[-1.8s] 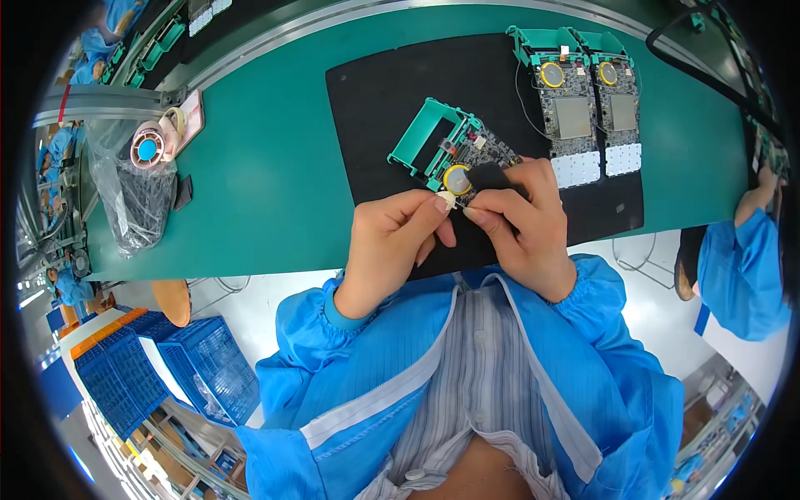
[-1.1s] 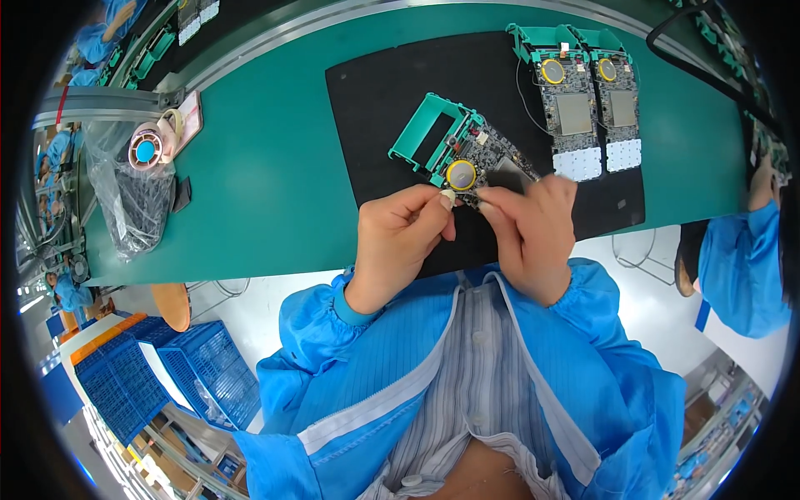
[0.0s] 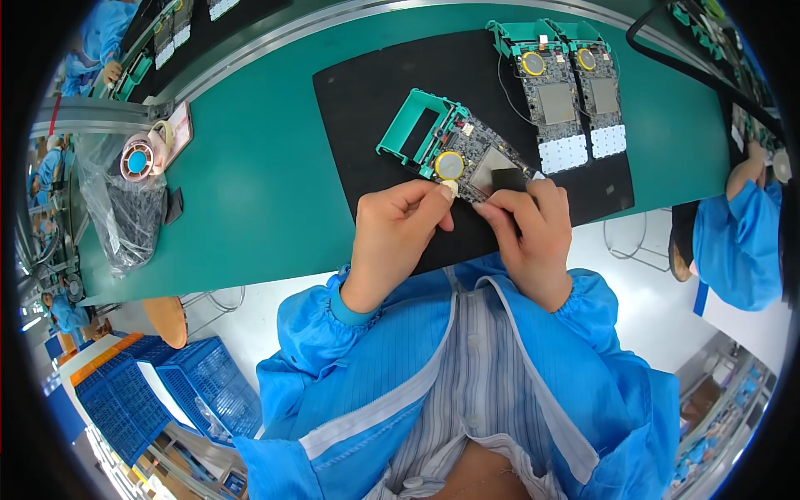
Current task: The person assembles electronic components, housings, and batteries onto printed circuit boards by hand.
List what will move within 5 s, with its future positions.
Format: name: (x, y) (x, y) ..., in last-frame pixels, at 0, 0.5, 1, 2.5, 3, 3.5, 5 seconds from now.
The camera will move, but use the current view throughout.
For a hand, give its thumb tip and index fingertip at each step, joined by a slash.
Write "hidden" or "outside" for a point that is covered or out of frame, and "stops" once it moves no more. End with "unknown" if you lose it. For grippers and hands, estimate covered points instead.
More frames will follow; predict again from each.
circuit board with green housing: (465, 151) (470, 149) (447, 155) (439, 94) (363, 107) stops
circuit board with green housing: (551, 92) (551, 92) (551, 92) (586, 72) (545, 80) (528, 85) (521, 125)
circuit board with green housing: (600, 87) (600, 87) (600, 87) (631, 73) (576, 86) (569, 79) (569, 79)
black foam mat: (478, 132) (478, 132) (478, 132) (506, 126) (447, 131) stops
small black plastic pry tool: (508, 182) (501, 199) (522, 198) (659, 107) (608, 110) (564, 143) (564, 169)
left hand: (446, 188)/(451, 212) (463, 183)/(462, 206) (431, 178)/(428, 202) (409, 96)/(415, 81) (461, 105)/(453, 75) (517, 150)/(519, 113) (522, 204)/(522, 166)
right hand: (480, 207)/(494, 199) (493, 203)/(501, 174) (512, 210)/(514, 175) (651, 101)/(653, 98) (602, 110)/(610, 106) (553, 150)/(562, 136) (518, 215)/(544, 148)

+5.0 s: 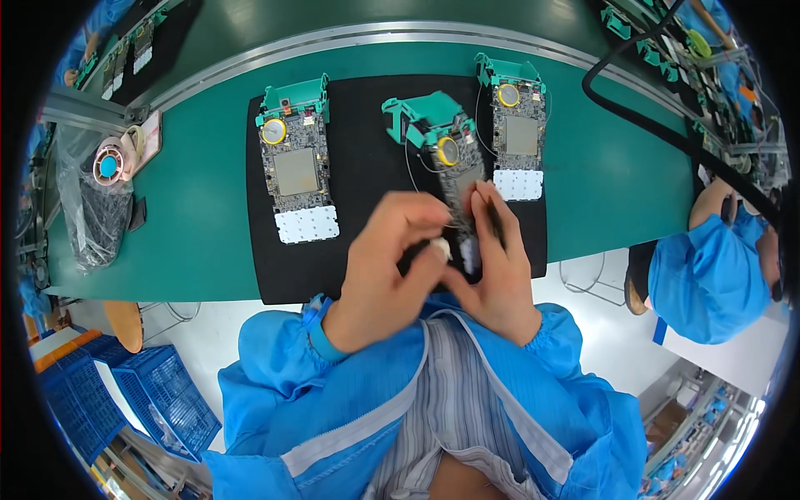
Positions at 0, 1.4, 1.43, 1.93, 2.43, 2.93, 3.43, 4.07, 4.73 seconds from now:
circuit board with green housing: (455, 170) (475, 203) (476, 202) (486, 205) (490, 204) (486, 206) (483, 208) (480, 202) (461, 184)
small black plastic pry tool: (492, 216) (533, 179) (529, 191) (518, 186) (533, 201) (530, 203) (557, 212) (499, 214) (479, 182)
left hand: (440, 252)/(441, 215) (438, 203)/(470, 165) (439, 202)/(472, 165) (454, 196)/(483, 158) (455, 195)/(497, 178) (456, 192)/(494, 178) (458, 199)/(493, 169) (437, 200)/(473, 154) (410, 214)/(427, 176)
right hand: (442, 259)/(472, 196) (520, 202)/(522, 170) (519, 209)/(523, 171) (515, 203)/(511, 155) (520, 201)/(526, 178) (512, 209)/(517, 188) (536, 215)/(538, 181) (488, 248)/(496, 226) (449, 226)/(467, 214)

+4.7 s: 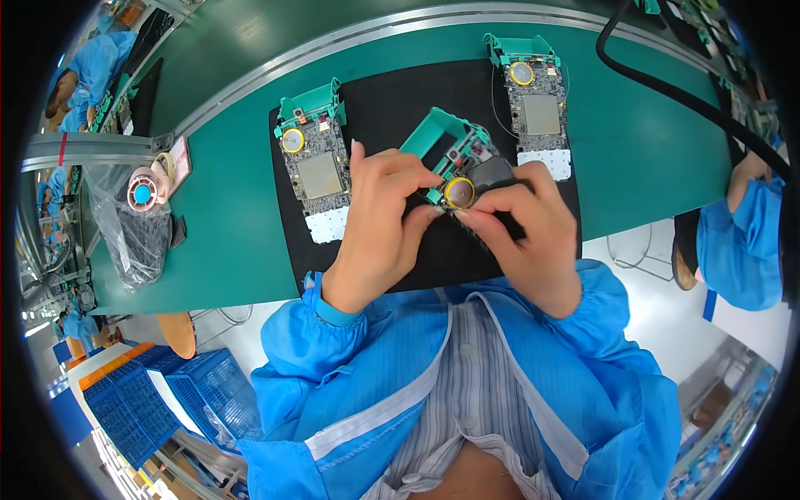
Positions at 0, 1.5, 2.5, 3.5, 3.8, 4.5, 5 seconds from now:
circuit board with green housing: (478, 177) (466, 174) (465, 177) (481, 173) (454, 180) (456, 192) (453, 195)
small black plastic pry tool: (492, 175) (467, 217) (501, 208) (503, 226) (531, 220) (499, 219) (483, 234)
left hand: (430, 212)/(437, 176) (435, 209)/(444, 232) (437, 210)/(444, 232) (468, 208)/(464, 229) (438, 204)/(435, 221) (448, 214)/(437, 225) (441, 217)/(431, 228)
right hand: (467, 222)/(483, 208) (459, 221)/(461, 197) (471, 233)/(483, 216) (493, 229)/(501, 202) (521, 225)/(517, 200) (501, 252)/(487, 240) (479, 239)/(472, 229)

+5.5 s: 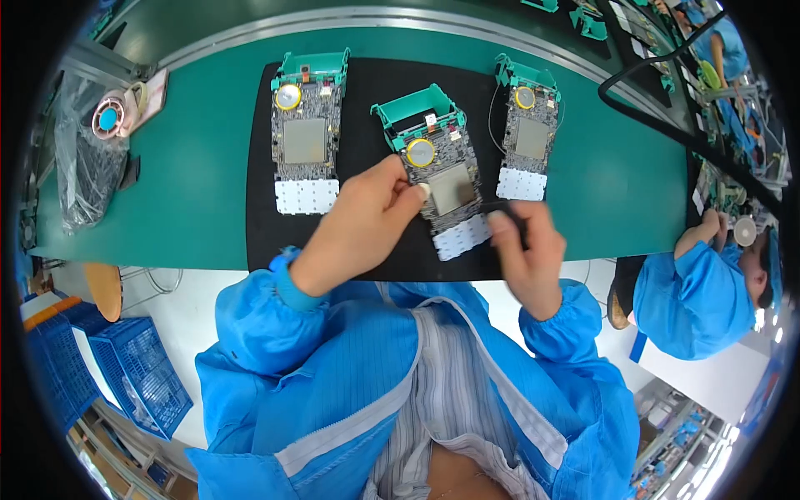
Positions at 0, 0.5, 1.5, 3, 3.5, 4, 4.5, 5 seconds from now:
circuit board with green housing: (440, 171) (398, 144) (379, 129) stops
circuit board with green housing: (532, 129) (532, 142) (495, 165) (528, 206) (526, 209) (529, 212) (538, 199) (525, 212)
small black plastic pry tool: (502, 214) (564, 152) (553, 219) (609, 204) (611, 205) (602, 212) (604, 225) (588, 182)
left hand: (419, 190)/(407, 192) (449, 224)/(476, 191) (518, 210)/(513, 204) (556, 189)/(592, 162) (558, 185)/(591, 178) (563, 184)/(593, 178) (566, 202)/(609, 155) (549, 198)/(579, 168)
right hand: (494, 220)/(503, 211) (564, 144)/(556, 147) (546, 217)/(559, 198) (603, 211)/(611, 178) (598, 200)/(611, 180) (592, 214)/(609, 200) (588, 249)/(601, 228) (571, 190)/(577, 191)

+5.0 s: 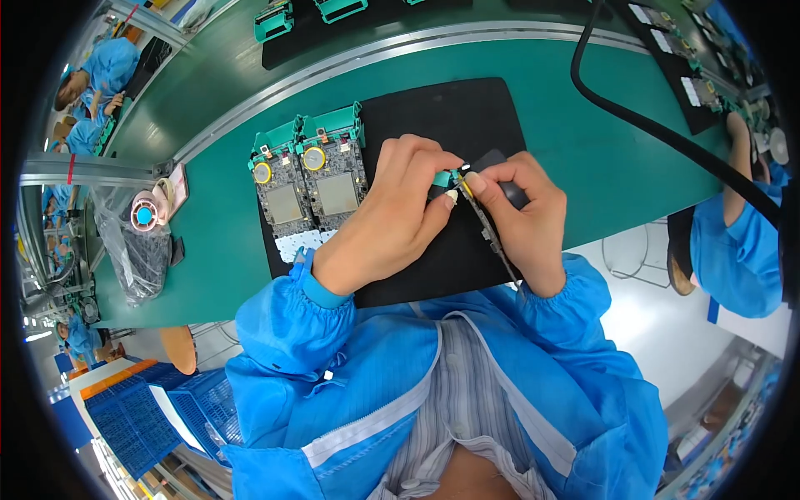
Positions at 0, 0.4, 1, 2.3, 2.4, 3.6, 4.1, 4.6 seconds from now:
circuit board with green housing: (479, 212) (456, 200) (459, 191) (449, 194) (451, 192) (468, 186) (453, 198) (453, 203)
small black plastic pry tool: (494, 169) (467, 209) (476, 201) (460, 232) (461, 231) (486, 233) (512, 229) (499, 229)
left hand: (442, 204)/(458, 164) (416, 230)/(416, 201) (433, 225)/(441, 248) (427, 227)/(435, 242) (429, 226)/(436, 242) (456, 219)/(454, 237) (437, 218)/(433, 238) (448, 225)/(441, 237)
right hand: (473, 186)/(483, 184) (451, 236)/(457, 229) (460, 227)/(465, 221) (449, 233)/(452, 212) (452, 231)/(454, 210) (472, 231)/(483, 215) (500, 236)/(502, 212) (505, 250)/(491, 237)

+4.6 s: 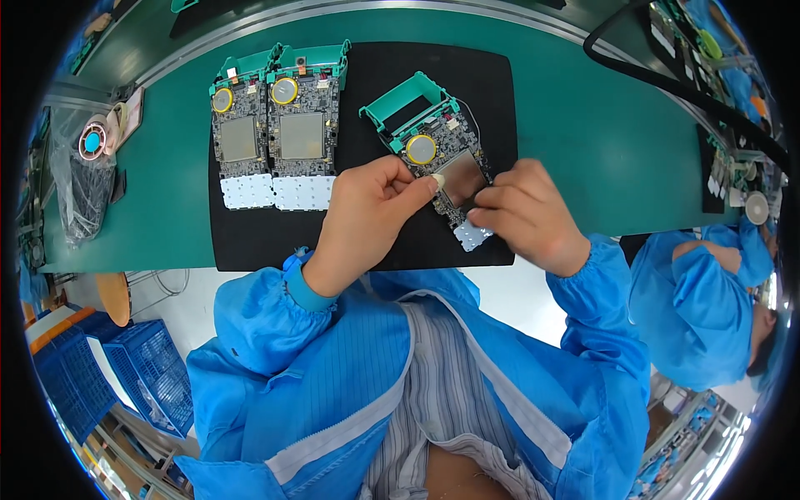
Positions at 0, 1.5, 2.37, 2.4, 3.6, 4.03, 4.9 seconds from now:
circuit board with green housing: (240, 126) (240, 126) (240, 126) (240, 126) (240, 126) (240, 126) (330, 119)
circuit board with green housing: (302, 124) (302, 124) (302, 124) (302, 124) (302, 124) (302, 124) (421, 144)
circuit board with green housing: (442, 159) (464, 147) (459, 135) (458, 137) (418, 149) (291, 149) (475, 159)
black foam mat: (362, 147) (362, 147) (362, 147) (362, 147) (362, 147) (362, 147) (446, 178)
small black plastic pry tool: (492, 200) (522, 138) (498, 116) (501, 113) (452, 110) (494, 129) (590, 274)
left hand: (432, 184)/(418, 198) (477, 99)/(473, 89) (464, 83)/(488, 64) (464, 84)/(490, 62) (424, 92)/(442, 72) (228, 39)/outside (226, 307)/(171, 148)
right hand: (494, 227)/(483, 208) (519, 128)/(515, 117) (490, 103)/(486, 93) (489, 102)/(484, 94) (447, 126)/(447, 110) (474, 120)/(473, 119) (593, 257)/(588, 254)

